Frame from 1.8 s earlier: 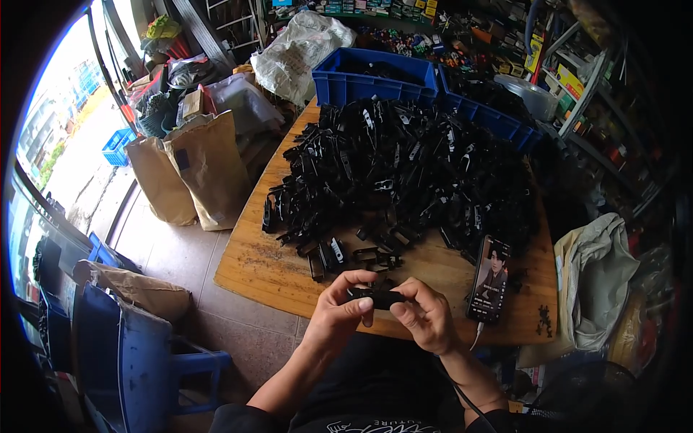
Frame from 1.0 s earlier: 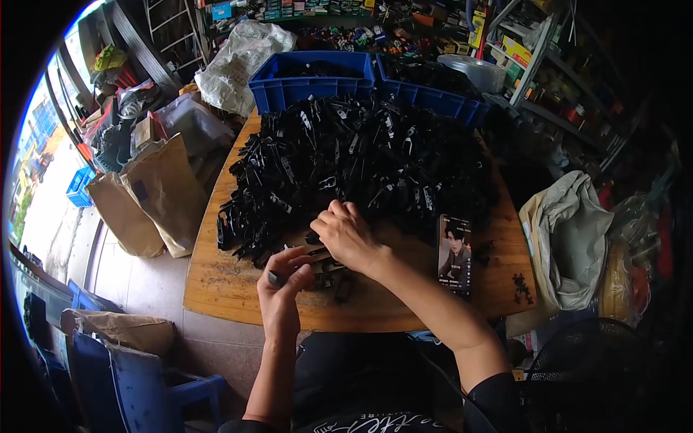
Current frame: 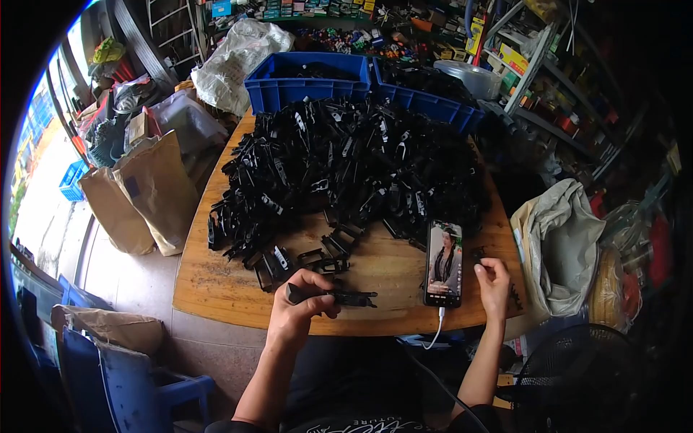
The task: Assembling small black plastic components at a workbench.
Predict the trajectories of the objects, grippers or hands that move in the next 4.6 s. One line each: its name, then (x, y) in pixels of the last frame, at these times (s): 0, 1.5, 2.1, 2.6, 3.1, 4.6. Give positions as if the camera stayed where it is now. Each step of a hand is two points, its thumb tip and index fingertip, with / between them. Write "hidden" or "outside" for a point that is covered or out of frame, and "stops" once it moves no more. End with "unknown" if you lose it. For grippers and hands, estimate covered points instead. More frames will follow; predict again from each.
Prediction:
black plastic clip assembly: (295, 293) (306, 296) (312, 303) (264, 297) (300, 298) (283, 284)
black plastic clip body: (353, 299) (352, 284) (342, 296) (301, 278) (331, 290) hidden
left hand: (327, 298)/(324, 286) (336, 294)/(331, 281) (341, 301)/(337, 287) (296, 292)/(291, 268) (330, 306)/(328, 274) (300, 284)/(297, 277)
right hand: (479, 267)/(482, 262) (369, 274)/(377, 268) (352, 281)/(360, 267) (356, 245)/(361, 242) (354, 302)/(342, 287) (316, 228)/(322, 218)

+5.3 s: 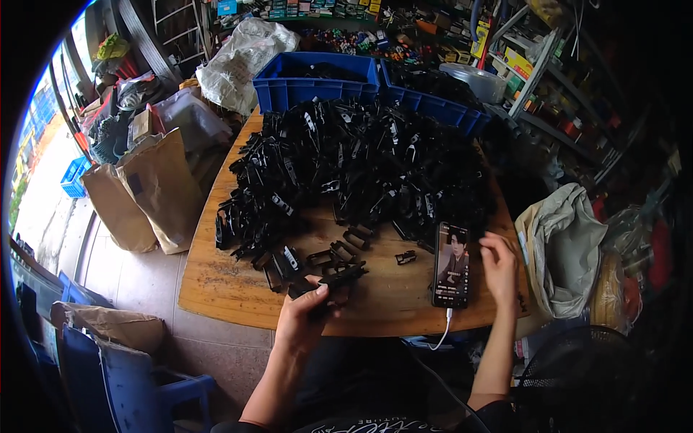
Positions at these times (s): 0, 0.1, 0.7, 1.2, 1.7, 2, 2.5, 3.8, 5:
black plastic clip assembly: (300, 290) (308, 288) (310, 293) (293, 298) (301, 296) (297, 294) (282, 295) (316, 318) hidden
black plastic clip body: (344, 277) (355, 280) (358, 280) (337, 285) (342, 284) (339, 279) (317, 280) (341, 299) hidden
black rectangular plastic frame: hidden hidden hidden hidden (364, 287) (372, 279) (346, 298) (360, 309) hidden
left hand: (323, 287)/(325, 281) (331, 286)/(332, 282) (341, 289)/(337, 289) (320, 294)/(317, 296) (328, 288)/(327, 288) (322, 286)/(323, 285) (307, 287)/(303, 286) (346, 310)/(325, 299) (334, 85)/(326, 85)
right hand: (481, 255)/(481, 246) (493, 259)/(493, 251) (402, 281)/(403, 277) (396, 261)/(392, 237) (362, 297)/(366, 280) (374, 274)/(387, 264) (353, 311)/(353, 300) (362, 296)/(358, 300) (395, 296)/(394, 285)

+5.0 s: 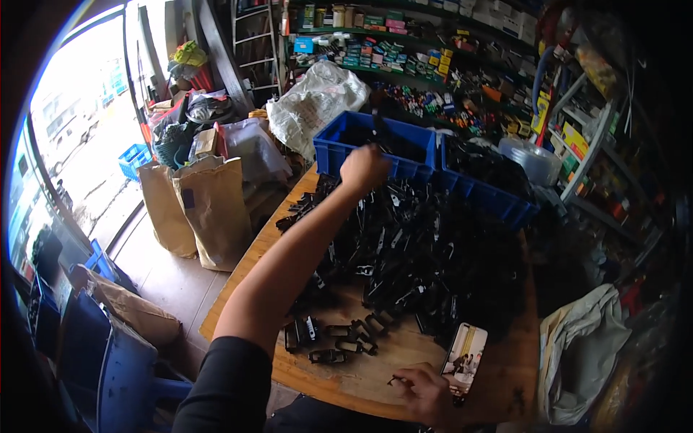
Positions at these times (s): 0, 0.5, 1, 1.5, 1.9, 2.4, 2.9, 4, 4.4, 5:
black plastic clip body: hidden (335, 233) (358, 371) (351, 377) (348, 368) (348, 368) (332, 357) (346, 383) (300, 352) (318, 377)
left hand: (385, 159)/(378, 155) (339, 244)/(337, 226) (341, 374)/(339, 360) (348, 383)/(350, 364) (332, 369)/(339, 355) (337, 376)/(342, 357) (316, 362)/(324, 347) (336, 377)/(340, 361) (279, 333)/(292, 336) (347, 382)/(343, 369)
right hand: (396, 382)/(398, 372) (382, 399)/(386, 390) (382, 377)/(388, 368) (359, 378)/(371, 358) (359, 373)/(368, 358) (359, 373)/(365, 362) (372, 351)/(375, 342) (350, 397)/(355, 379) (334, 319)/(321, 307) (391, 374)/(391, 361)

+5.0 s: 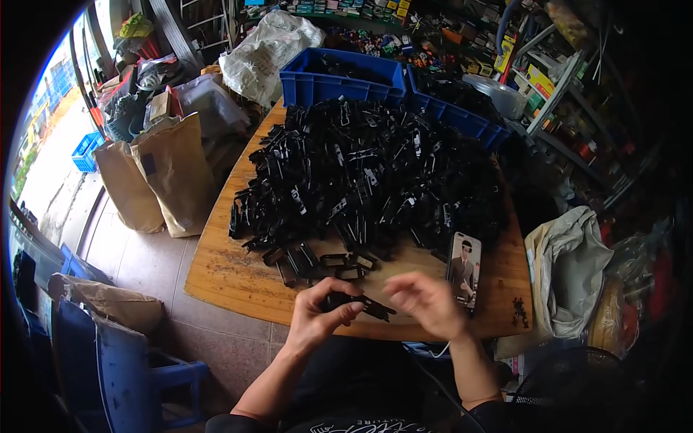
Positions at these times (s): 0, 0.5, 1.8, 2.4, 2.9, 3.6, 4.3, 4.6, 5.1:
black plastic clip body: (328, 306) (332, 323) (314, 312) (329, 322) (342, 331) (322, 326) (289, 300) (323, 315) (328, 326)
black plastic clip body: (368, 306) (364, 292) (327, 270) (364, 292) (357, 303) (328, 301) (315, 309) (297, 284) (312, 294)
black plastic clip body: hidden hidden hidden hidden hidden hidden hidden (364, 268) (362, 298)
black rectangular plastic frame: hidden hidden (374, 256) (384, 303) (364, 307) (331, 303) hidden hidden hidden
left hand: (360, 306)/(353, 292) (354, 302)/(350, 289) (322, 288)/(319, 260) (366, 307)/(369, 277) (349, 299)/(355, 290) (312, 284)/(320, 276) (277, 270)/(299, 265) (318, 283)/(320, 268) (335, 296)/(340, 290)
right hand: (402, 290)/(398, 277) (493, 242)/(495, 248) (382, 269)/(385, 267) (395, 299)/(394, 304) (368, 318)/(373, 312) (323, 317)/(341, 297) (352, 241)/(360, 235) (380, 274)/(372, 271) (447, 266)/(451, 257)

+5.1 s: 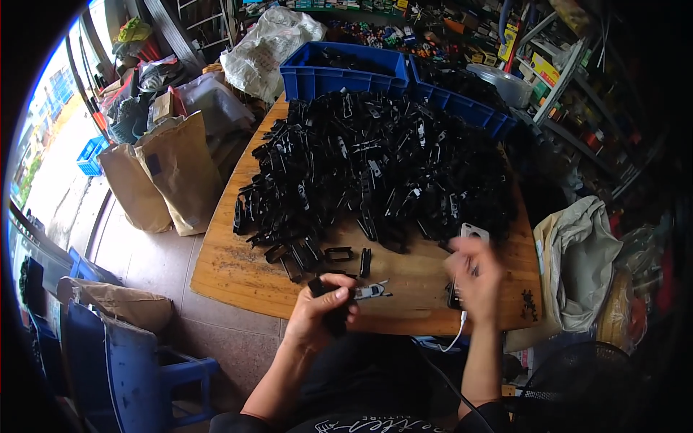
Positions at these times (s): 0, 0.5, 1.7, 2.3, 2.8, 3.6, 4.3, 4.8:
black plastic clip body: (335, 320) (335, 317) hidden (327, 312) (351, 321) (348, 322) hidden hidden
black plastic clip body: (318, 288) (316, 282) (341, 299) (304, 282) (335, 289) (334, 292) hidden hidden
black plastic clip body: (369, 291) (364, 288) (370, 289) (348, 265) (362, 285) (364, 285) (364, 291) (349, 296)
black rectangular plastic frame: hidden hidden hidden (394, 257) (394, 287) (390, 288) (379, 289) (356, 299)
small metal spring insert: hidden (510, 246) (383, 286) hidden hidden hidden hidden hidden
left hand: (342, 290)/(347, 283) (344, 288)/(347, 275) (371, 299)/(364, 278) (336, 284)/(332, 260) (364, 301)/(363, 273) (369, 296)/(364, 274) (372, 296)/(362, 280) (338, 276)/(347, 269)
right hand: (456, 258)/(459, 248) (511, 251)/(514, 252) (387, 281)/(394, 277) (402, 274)/(407, 268) (390, 300)/(400, 269) (394, 296)/(399, 277) (391, 315)/(399, 275) (363, 313)/(367, 292)

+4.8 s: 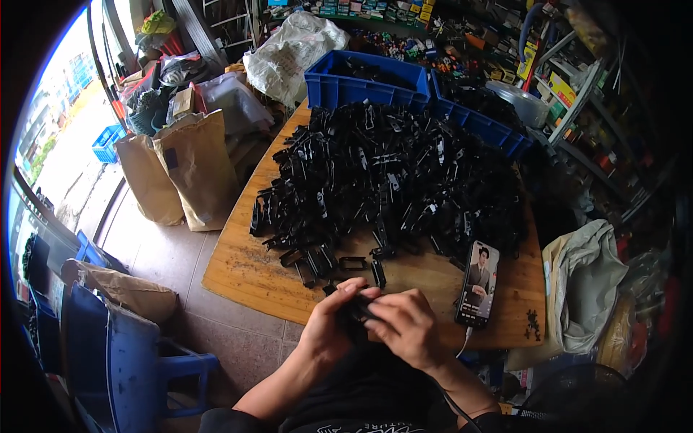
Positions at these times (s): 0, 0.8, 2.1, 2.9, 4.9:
black plastic clip body: hidden hidden (356, 258) (380, 292) (386, 301)
left hand: (350, 287)/(359, 281) (372, 148)/(380, 140) (373, 261)/(372, 252) (372, 296)/(377, 279) (375, 323)/(386, 290)
right hand: (371, 324)/(377, 304) (437, 306)/(440, 298) (512, 264)/(515, 260) (530, 279)/(527, 282) (403, 315)/(397, 317)

